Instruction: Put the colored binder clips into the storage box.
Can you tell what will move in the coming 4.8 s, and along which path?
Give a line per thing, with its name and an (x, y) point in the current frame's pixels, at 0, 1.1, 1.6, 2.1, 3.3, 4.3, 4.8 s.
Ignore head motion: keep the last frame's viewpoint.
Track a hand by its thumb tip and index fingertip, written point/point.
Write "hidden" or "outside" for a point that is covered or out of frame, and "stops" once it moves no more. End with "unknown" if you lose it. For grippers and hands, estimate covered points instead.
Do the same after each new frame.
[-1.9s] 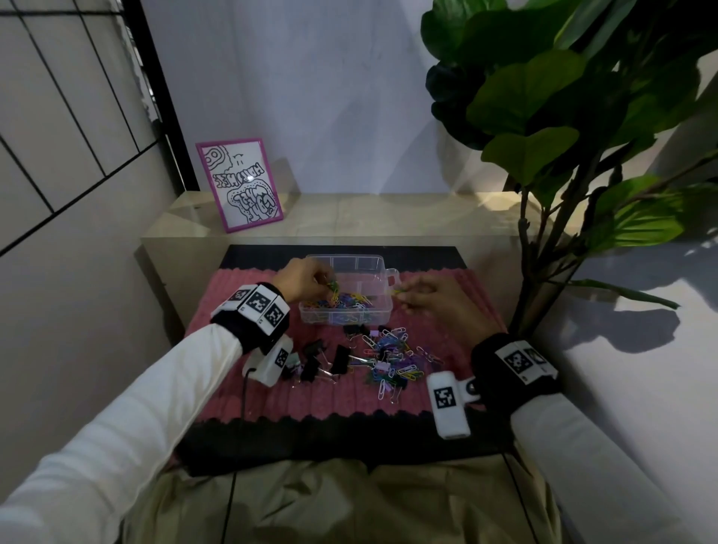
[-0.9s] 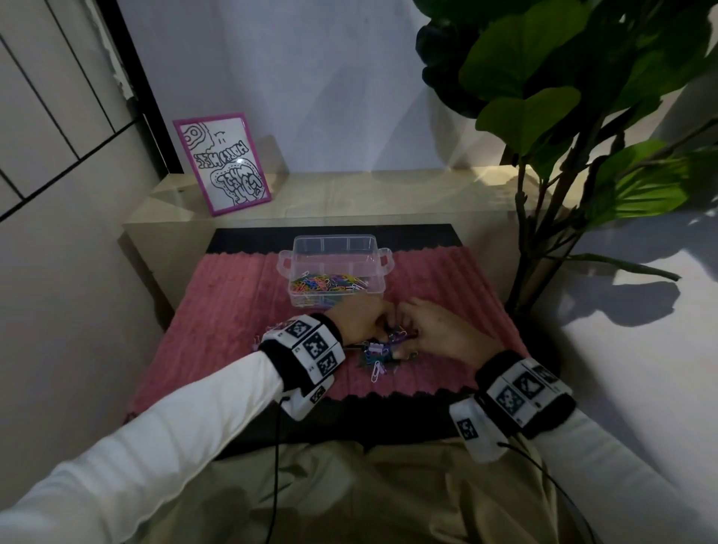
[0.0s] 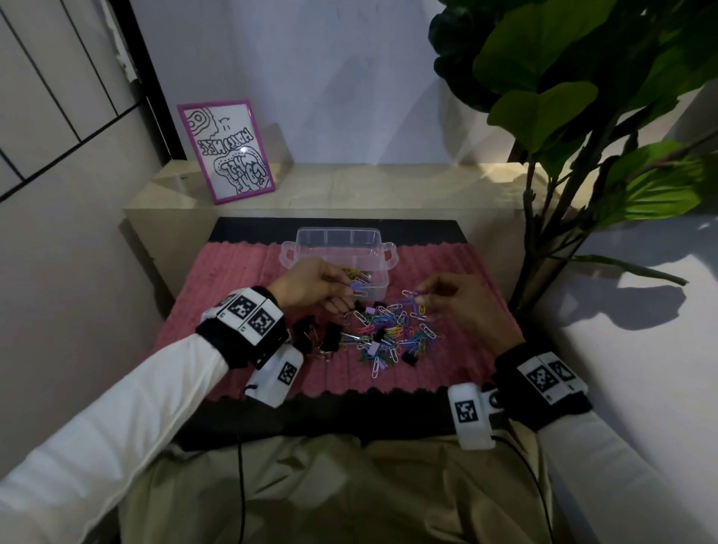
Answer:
bunch of blue and white paper clips: (359, 288) (321, 267) hidden hidden hidden hidden hidden
bunch of colored paper clips: (414, 298) (363, 262) hidden hidden hidden hidden hidden
bunch of blue and white paper clips: hidden hidden hidden hidden (420, 306) (411, 286) (383, 260)
left hand: (349, 290)/(354, 293) (313, 265)/(328, 260) (374, 327)/(382, 304) (354, 282)/(360, 278) (397, 327)/(397, 319) (316, 267)/(318, 261) (310, 269)/(319, 271)
right hand: (416, 301)/(420, 296) (369, 256)/(360, 253) (398, 321)/(392, 304) (407, 304)/(411, 299) (417, 324)/(418, 318) (405, 281)/(401, 281) (390, 268)/(379, 261)

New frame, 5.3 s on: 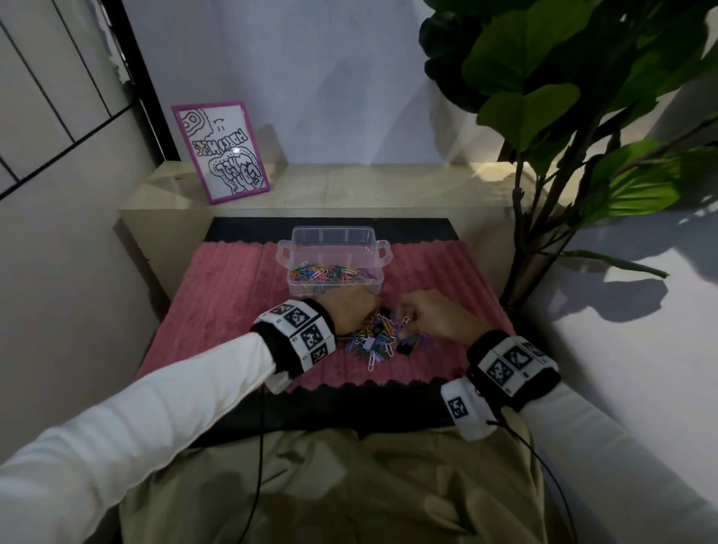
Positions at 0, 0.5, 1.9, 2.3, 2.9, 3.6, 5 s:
bunch of colored paper clips: (405, 322) (417, 302) hidden hidden hidden hidden hidden
bunch of colored paper clips: hidden hidden (414, 331) (423, 308) (381, 266) hidden hidden
bunch of blue paper clips: hidden hidden hidden hidden hidden (413, 326) (380, 265)
left hand: (365, 312)/(370, 313) (355, 294)/(357, 294) (361, 337)/(367, 325) (348, 327)/(356, 324) (341, 297)/(343, 293) (312, 260)/(321, 257) (299, 259)/(310, 257)
right hand: (399, 338)/(398, 320) (418, 304)/(415, 297) (418, 344)/(410, 328) (427, 305)/(423, 301) (386, 268)/(383, 263) (406, 326)/(409, 314) (380, 256)/(368, 258)

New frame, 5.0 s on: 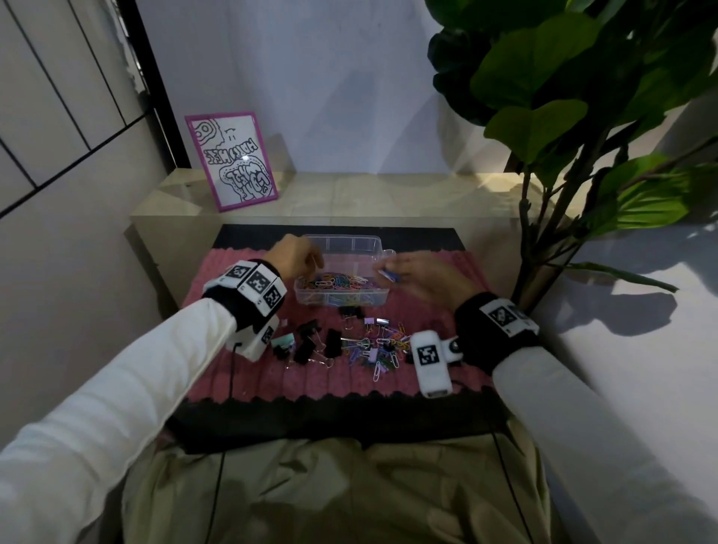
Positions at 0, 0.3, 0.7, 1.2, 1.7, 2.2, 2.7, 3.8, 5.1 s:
bunch of colored paper clips: hidden hidden hidden (377, 313) (341, 279) hidden hidden hidden hidden
left hand: (306, 267)/(317, 265) (347, 286)/(357, 283) (386, 329)/(402, 324) (373, 312)/(381, 314) (334, 277)/(341, 275) (306, 265)/(326, 264) (361, 349)/(365, 344) (386, 363)/(385, 339) (321, 265)/(324, 262)
right hand: (387, 266)/(375, 268) (404, 267)/(394, 261) (422, 349)/(422, 318) (422, 333)/(415, 329) (406, 339)/(407, 329) (390, 277)/(394, 272) (391, 321)/(385, 318) (410, 299)/(410, 298) (395, 287)/(386, 288)

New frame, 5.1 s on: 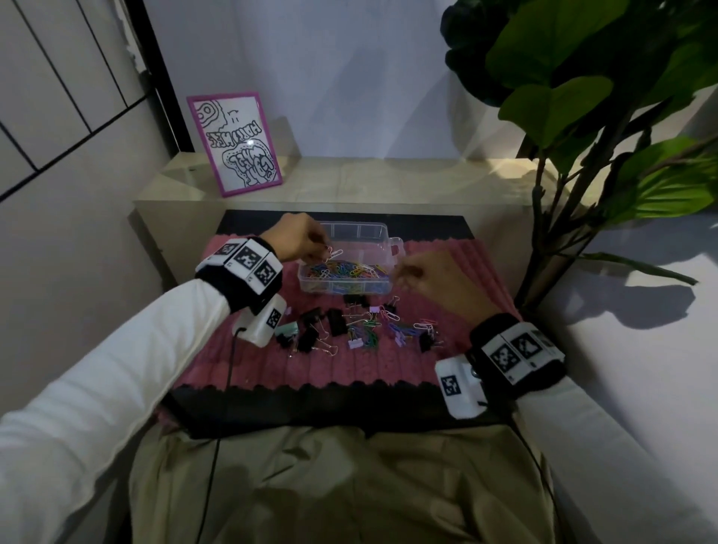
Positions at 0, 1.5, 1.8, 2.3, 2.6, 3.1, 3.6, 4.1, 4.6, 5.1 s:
small black binder clip: (426, 341) (426, 341) (426, 341) (426, 341) (426, 341) (426, 341) (426, 341) (426, 341) (426, 341) (438, 321)
bunch of blue paper clips: hidden (357, 304) (336, 260) hidden hidden hidden hidden hidden hidden hidden
left hand: (326, 253)/(329, 249) (353, 310)/(360, 300) (334, 265)/(340, 258) (357, 306)/(363, 306) (350, 335)/(358, 330) (322, 307)/(342, 315) (339, 270)/(349, 273) (359, 317)/(370, 316) (385, 310)/(385, 315) (380, 290)/(381, 293)
right hand: (402, 276)/(391, 277) (372, 260)/(366, 254) (381, 287)/(375, 289) (376, 344)/(374, 335) (385, 314)/(383, 312) (339, 347)/(347, 325) (391, 318)/(390, 313) (368, 248)/(362, 249) (436, 351)/(425, 324) (438, 337)/(448, 331)

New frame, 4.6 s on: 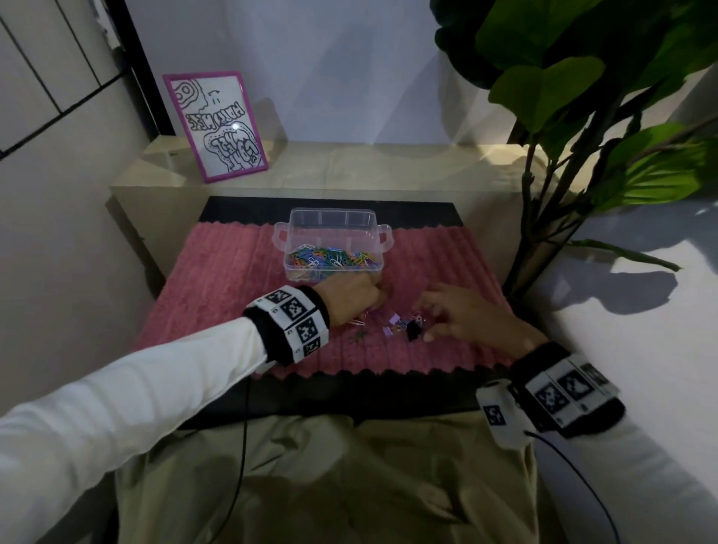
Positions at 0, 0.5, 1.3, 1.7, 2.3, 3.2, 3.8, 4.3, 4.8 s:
small black binder clip: (413, 330) (424, 308) (414, 294) (431, 297) (417, 292) stops
small black binder clip: hidden (411, 332) (411, 332) (411, 332) (410, 333) (389, 333) (375, 334) stops
left hand: (372, 299)/(373, 303) (368, 278)/(368, 281) (318, 235)/(323, 231) (309, 233)/(315, 233) (308, 234)/(315, 236) (335, 292)/(347, 292) (346, 327)/(358, 309) (323, 318)/(333, 312) (346, 317)/(351, 313)
right hand: (424, 339)/(413, 312) (426, 325)/(435, 319) (423, 286)/(418, 284) (438, 290)/(433, 293) (410, 336)/(413, 318) (384, 296)/(385, 290) (415, 319)/(414, 308) (412, 312)/(413, 307) (366, 244)/(368, 239)

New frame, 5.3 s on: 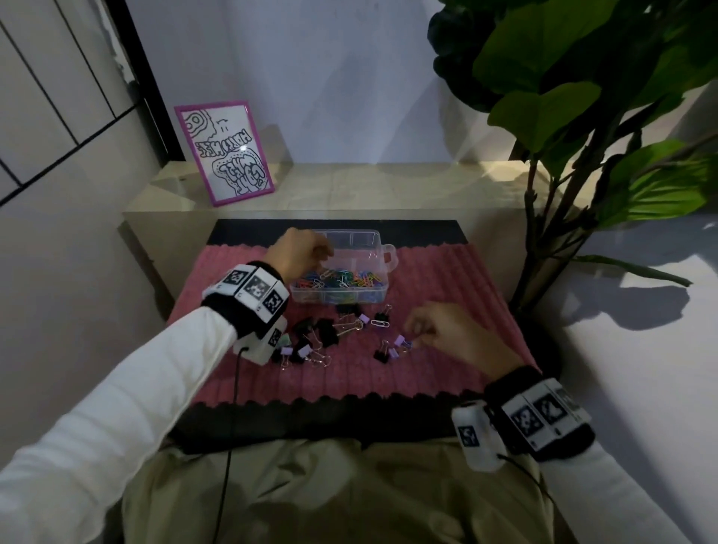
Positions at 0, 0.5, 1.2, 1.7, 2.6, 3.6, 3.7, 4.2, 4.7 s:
large black binder clip: (326, 332) hidden hidden (293, 322) hidden (293, 319) stops
green paper clip: hidden hidden hidden hidden hidden hidden (279, 267) (260, 277) (319, 264)
left hand: (312, 259)/(329, 254) (338, 334)/(339, 306) (346, 338)/(341, 326) (297, 310)/(297, 304) (349, 313)/(368, 317) (280, 281)/(293, 273) (272, 273)/(284, 264) (253, 280)/(261, 270) (315, 262)/(323, 258)
right hand: (418, 343)/(409, 334) (421, 336)/(424, 331) (359, 325)/(366, 310) (392, 326)/(388, 323) (397, 280)/(389, 279) (375, 317)/(382, 309) (389, 311)/(383, 309) (383, 321)/(374, 317) (394, 263)/(391, 260)

